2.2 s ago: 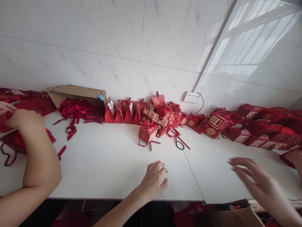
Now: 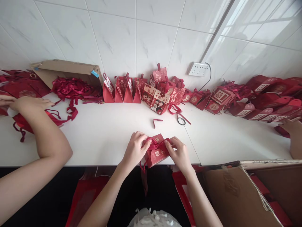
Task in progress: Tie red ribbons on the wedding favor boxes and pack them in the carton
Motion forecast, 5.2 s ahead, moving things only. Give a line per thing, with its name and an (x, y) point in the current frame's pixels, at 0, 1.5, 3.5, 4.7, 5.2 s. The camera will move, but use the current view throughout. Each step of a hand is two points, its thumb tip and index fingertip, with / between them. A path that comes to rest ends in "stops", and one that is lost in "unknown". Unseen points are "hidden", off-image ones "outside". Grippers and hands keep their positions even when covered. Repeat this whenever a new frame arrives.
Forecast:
left hand: (150, 140)/(149, 142) (149, 148)/(148, 154) (156, 145)/(154, 148) (143, 142)/(139, 152) (147, 142)/(144, 149)
right hand: (166, 140)/(167, 149) (150, 174)/(148, 166) unknown

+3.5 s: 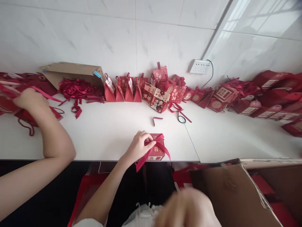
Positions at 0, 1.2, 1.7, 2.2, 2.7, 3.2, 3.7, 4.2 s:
red favor box with gold characters and bow: (155, 148) (152, 147) (153, 146) (188, 145) outside outside outside outside
left hand: (154, 142)/(152, 145) (142, 139)/(138, 148) (145, 139)/(142, 146) (180, 158)/(176, 163) (246, 171)/(243, 173) (260, 198)/(263, 198) (266, 200)/(263, 197) (267, 200)/(264, 198)

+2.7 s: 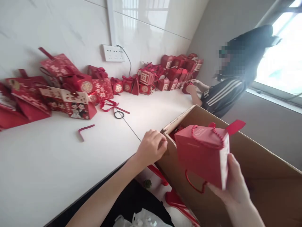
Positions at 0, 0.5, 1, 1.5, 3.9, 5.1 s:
red favor box with gold characters and bow: (204, 153) (211, 152) (197, 179) (206, 177) hidden (180, 156)
left hand: (166, 142)/(166, 144) (180, 152)/(181, 150) stops
right hand: (224, 155)/(204, 150) (217, 159)/(213, 150) (196, 189)/(202, 170) (209, 186)/(206, 165) unknown

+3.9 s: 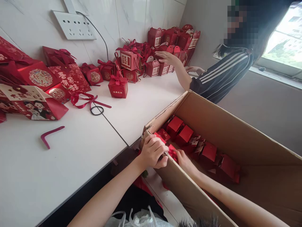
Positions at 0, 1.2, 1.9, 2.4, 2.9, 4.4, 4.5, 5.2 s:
red favor box with round gold emblem and bow: (118, 87) (118, 87) (118, 87) (118, 87) (97, 85) (61, 173) (57, 178) (57, 187)
left hand: (166, 155)/(168, 152) (165, 154)/(167, 151) (159, 159)/(161, 149) (74, 142)/(81, 141) (70, 145)/(75, 142) outside outside/(0, 190) (18, 211)/(15, 192)

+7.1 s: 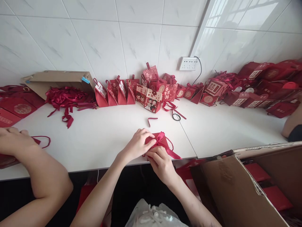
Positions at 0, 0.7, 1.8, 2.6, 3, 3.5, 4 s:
left hand: (153, 140)/(155, 140) (155, 140)/(159, 143) (150, 135)/(144, 144) stops
right hand: (150, 155)/(144, 155) (150, 175)/(145, 165) (163, 139)/(170, 147) (168, 138)/(172, 146) (149, 158)/(144, 146) (175, 146)/(170, 146) (167, 137)/(173, 146)

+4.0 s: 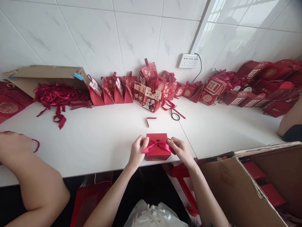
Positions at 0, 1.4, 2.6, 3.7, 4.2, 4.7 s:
red favor box with round gold emblem and bow: (157, 146) (190, 148) (209, 160) outside outside outside
left hand: (148, 137)/(143, 147) (153, 135)/(155, 141) (191, 150)/(185, 148) outside outside outside/(283, 219)
right hand: (168, 139)/(173, 148) (182, 159)/(203, 144) (202, 169)/(223, 155) outside outside unknown

